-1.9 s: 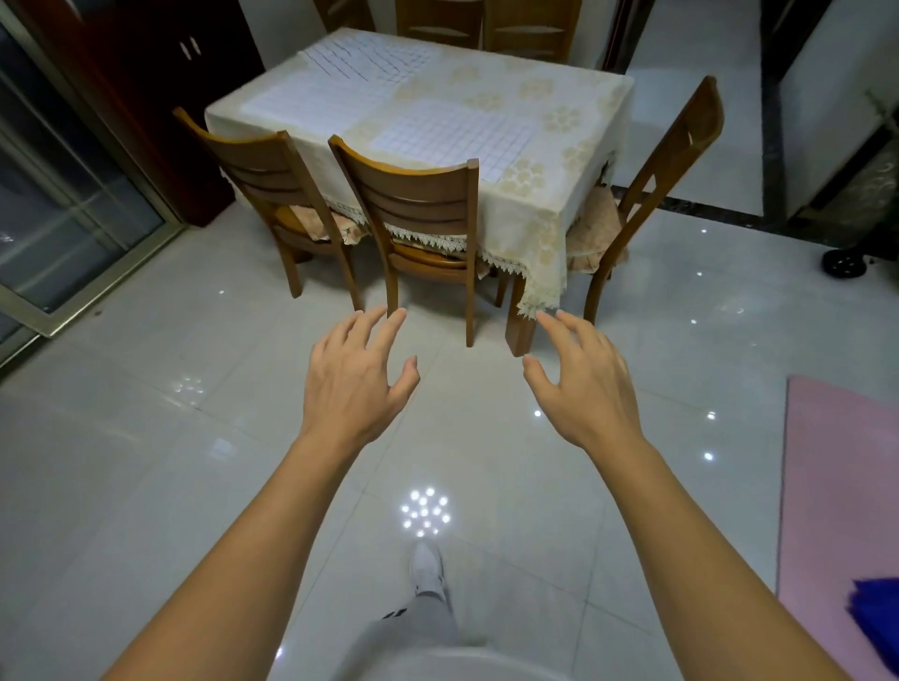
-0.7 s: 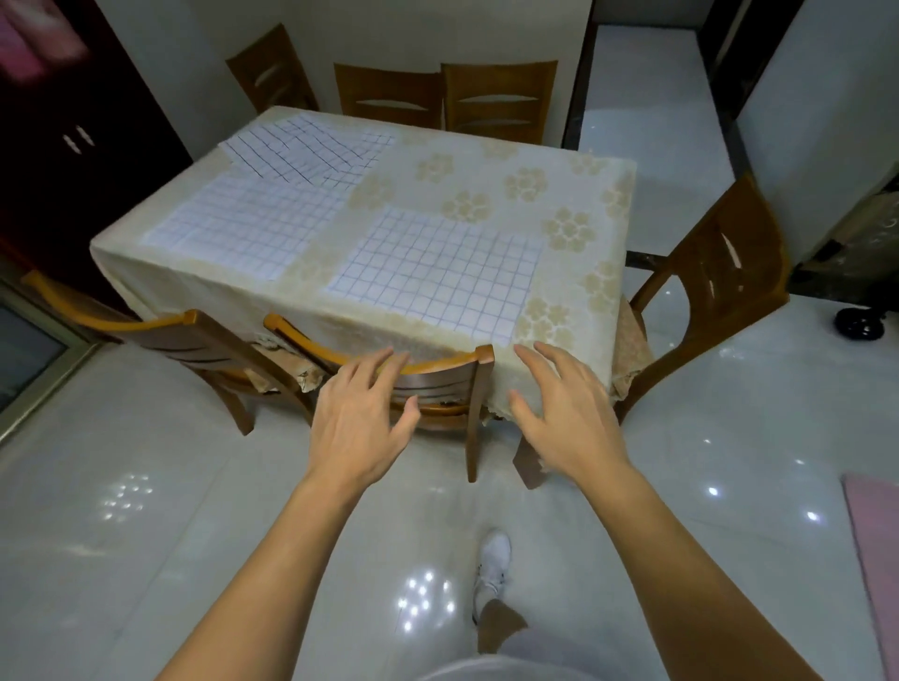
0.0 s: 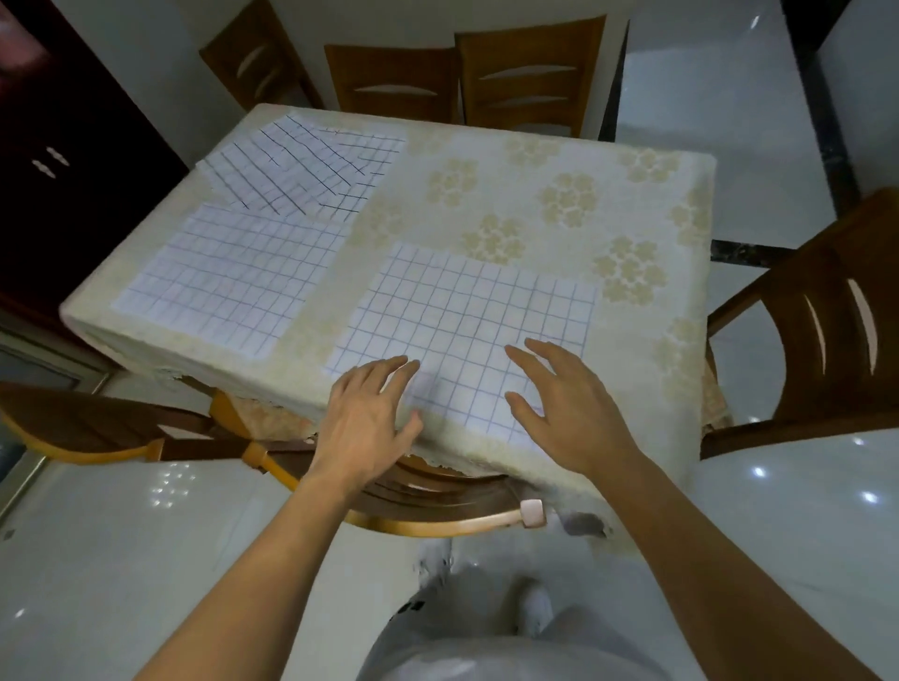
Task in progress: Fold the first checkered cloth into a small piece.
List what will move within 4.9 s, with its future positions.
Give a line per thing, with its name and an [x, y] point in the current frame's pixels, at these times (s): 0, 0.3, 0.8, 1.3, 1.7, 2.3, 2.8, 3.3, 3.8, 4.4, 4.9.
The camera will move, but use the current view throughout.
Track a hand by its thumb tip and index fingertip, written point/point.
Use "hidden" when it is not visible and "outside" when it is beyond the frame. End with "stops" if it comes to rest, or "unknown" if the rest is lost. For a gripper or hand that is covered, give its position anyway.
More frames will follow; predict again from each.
white checkered cloth: [461, 334] [461, 334] [461, 334] [461, 334] [460, 331] [458, 360] stops
left hand: [414, 412]/[410, 368] [401, 403]/[411, 376] [399, 406]/[417, 385] [395, 399]/[415, 384] [373, 372]/[392, 363] [371, 400]/[385, 405] [379, 323]/[378, 340] [407, 314]/[408, 304] [446, 355]/[445, 325] [426, 362]/[428, 330] [427, 359]/[431, 329]
right hand: [513, 393]/[513, 350] [470, 414]/[475, 374] [442, 417]/[454, 389] [442, 421]/[450, 398] [472, 421]/[466, 393] [512, 445]/[495, 422] [534, 358]/[520, 351] [515, 322]/[519, 314] [473, 352]/[491, 322] [492, 363]/[512, 334] [494, 354]/[522, 327]

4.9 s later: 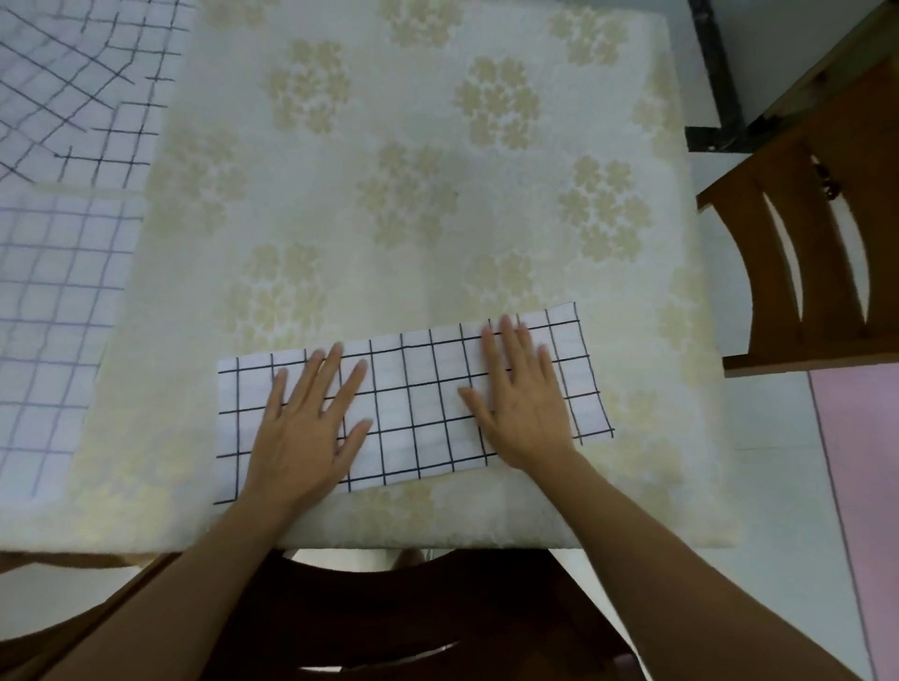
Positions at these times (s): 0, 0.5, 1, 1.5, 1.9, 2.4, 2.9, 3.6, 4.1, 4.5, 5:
white checkered cloth: [410, 407] [410, 407] [410, 407] [441, 400] [446, 393] [481, 396] [419, 412] [388, 414] stops
left hand: [364, 421]/[354, 365] [343, 408]/[334, 348] [518, 378]/[560, 356] [571, 352]/[586, 351] [593, 353]/[598, 352] [594, 331]/[638, 339] [397, 333]/[487, 335] [285, 418]/[333, 408] [442, 384]/[459, 335] [434, 400]/[437, 342] [394, 434]/[374, 372]
right hand: [467, 387]/[495, 332] [514, 382]/[544, 330] [583, 423]/[601, 391] [599, 403]/[611, 406] [586, 396]/[607, 393] [656, 384]/[648, 363] [492, 447]/[487, 388] [304, 496]/[324, 453] [453, 383]/[489, 347] [446, 400]/[496, 354] [414, 376]/[457, 321]

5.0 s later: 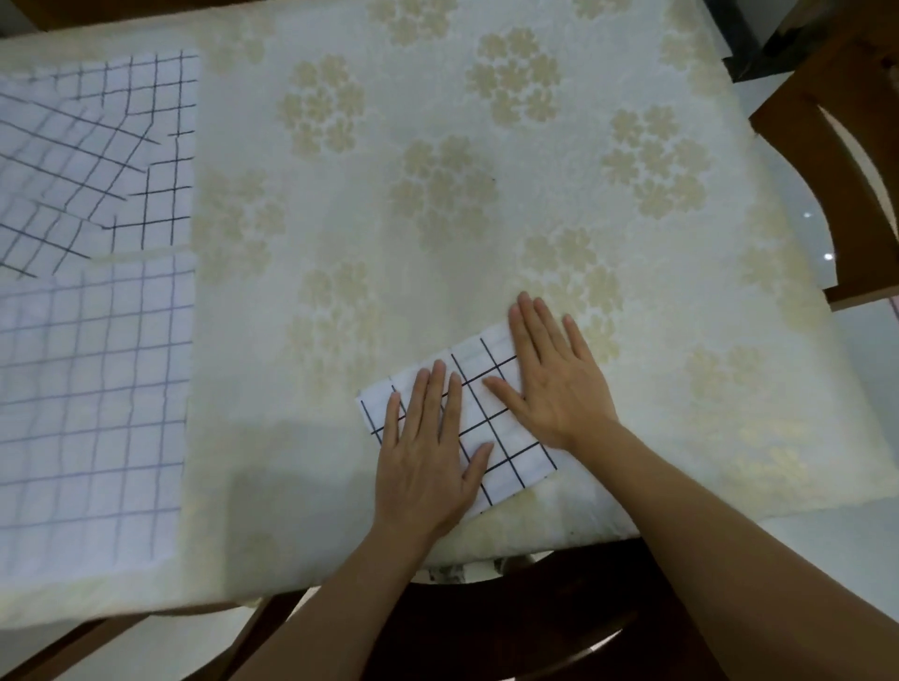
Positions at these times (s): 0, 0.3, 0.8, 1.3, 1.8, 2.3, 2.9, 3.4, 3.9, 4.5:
white checkered cloth: [471, 424] [471, 424] [471, 424] [485, 432] [493, 430] [540, 394] [520, 429] stops
left hand: [483, 440]/[448, 379] [492, 454]/[443, 381] [464, 470]/[403, 389] [504, 389]/[534, 373] [550, 367]/[553, 359] [543, 323]/[574, 308] [465, 423]/[512, 406] [462, 450]/[480, 429] [507, 418]/[521, 367] [494, 416]/[492, 349]
right hand: [491, 375]/[522, 310] [470, 402]/[501, 335] [532, 391]/[564, 324] [587, 424]/[597, 396] [569, 405]/[593, 402] [623, 325]/[605, 307] [549, 474]/[543, 423] [509, 495]/[511, 457] [509, 423]/[557, 381] [541, 468]/[598, 419]

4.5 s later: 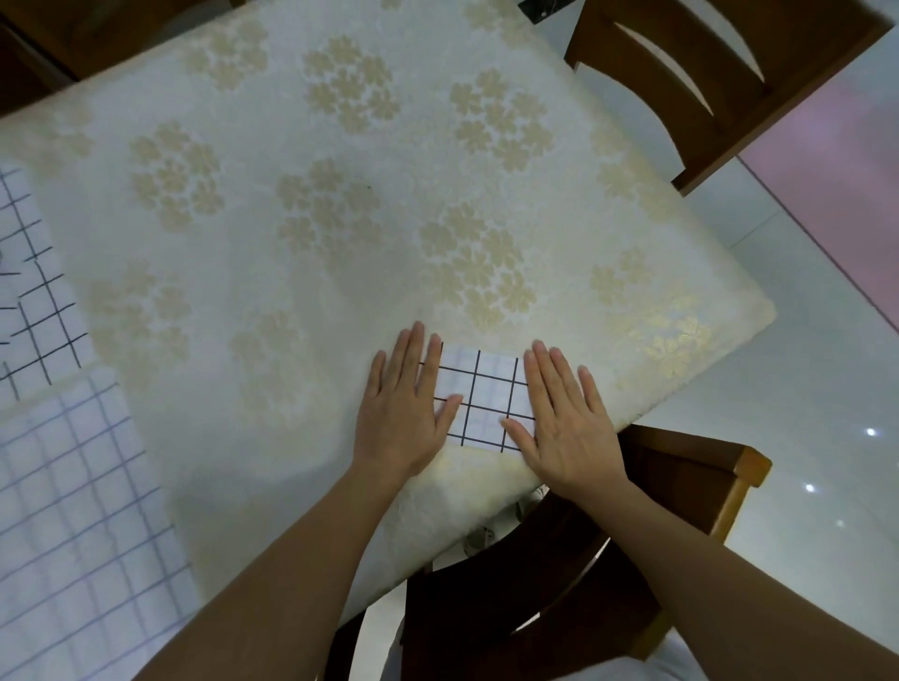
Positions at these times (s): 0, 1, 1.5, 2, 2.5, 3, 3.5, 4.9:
white checkered cloth: [482, 400] [479, 403] [486, 394] [487, 471] [573, 496] [859, 368] outside outside
left hand: [453, 394]/[427, 337] [413, 386]/[409, 406] [400, 395]/[380, 383] [380, 456]/[409, 466] [450, 464]/[467, 505] [704, 350]/[721, 407] outside outside
right hand: [508, 419]/[537, 358] [539, 393]/[542, 406] [553, 362]/[560, 350] [551, 392]/[600, 433] [646, 411]/[667, 465] [868, 305]/[896, 358] outside outside

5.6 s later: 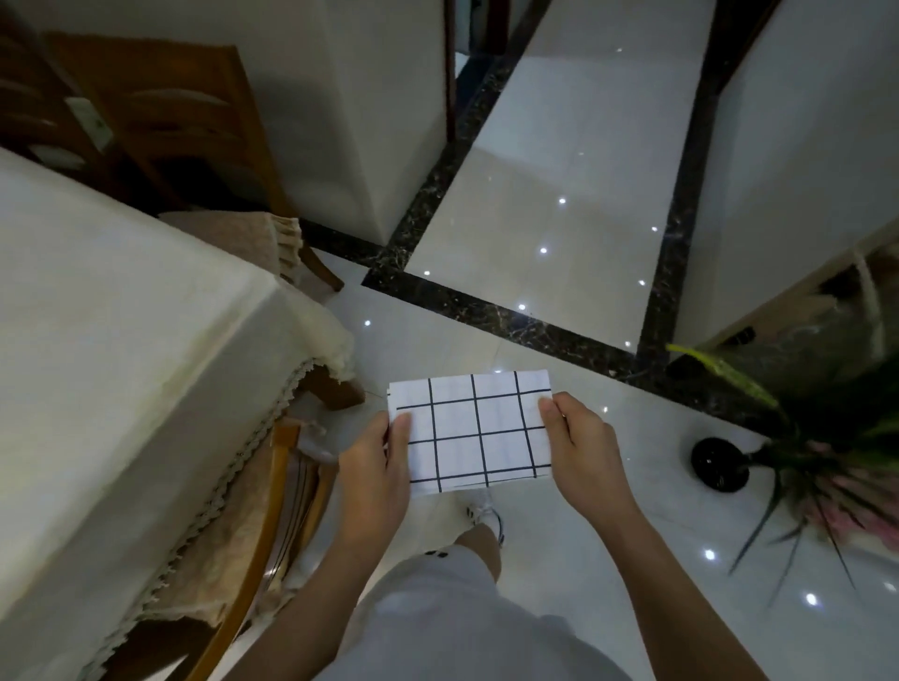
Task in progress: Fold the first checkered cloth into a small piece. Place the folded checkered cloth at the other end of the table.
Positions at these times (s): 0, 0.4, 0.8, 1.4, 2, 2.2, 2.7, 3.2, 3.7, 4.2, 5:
white checkered cloth: [472, 431] [411, 278] [299, 239] [169, 202] [154, 268] [158, 290] [164, 306] stops
left hand: [403, 421]/[412, 442] [349, 277]/[362, 297] [244, 259]/[265, 276] [116, 225]/[134, 229] [108, 295]/[109, 303] [106, 316]/[109, 321] [110, 330]/[106, 336] [93, 330]/[86, 346] [34, 224]/outside [92, 228]/[57, 236] [142, 258]/[102, 293]
right hand: [546, 401]/[545, 437] [461, 227]/[465, 252] [317, 177]/[328, 193] [168, 148]/[183, 160] [155, 219]/[169, 213] [168, 245]/[182, 239] [179, 266]/[192, 265] [156, 248]/[173, 248] [57, 176]/[39, 162] [108, 195]/[85, 180] [162, 245]/[124, 254]

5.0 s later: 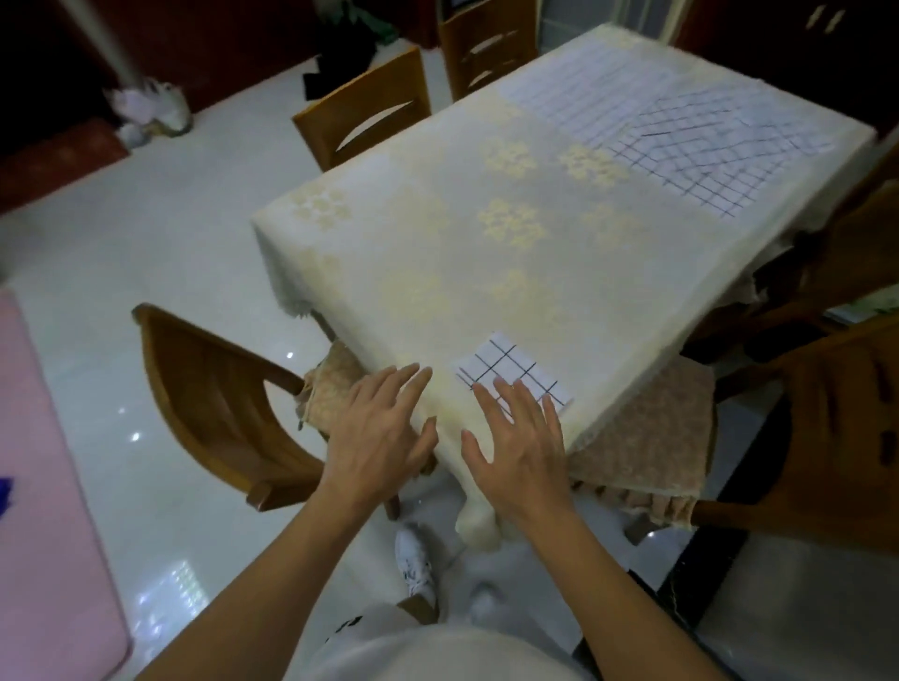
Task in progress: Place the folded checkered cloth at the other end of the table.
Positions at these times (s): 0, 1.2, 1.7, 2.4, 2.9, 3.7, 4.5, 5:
left hand: [436, 417]/[421, 376] outside outside [33, 123]/[41, 112] [75, 41]/[93, 37] outside outside outside
right hand: [470, 431]/[482, 391] [19, 366]/[43, 331] [4, 271]/[32, 249] [67, 129]/[93, 122] [124, 75]/[144, 64] [286, 8]/[307, 10] outside outside

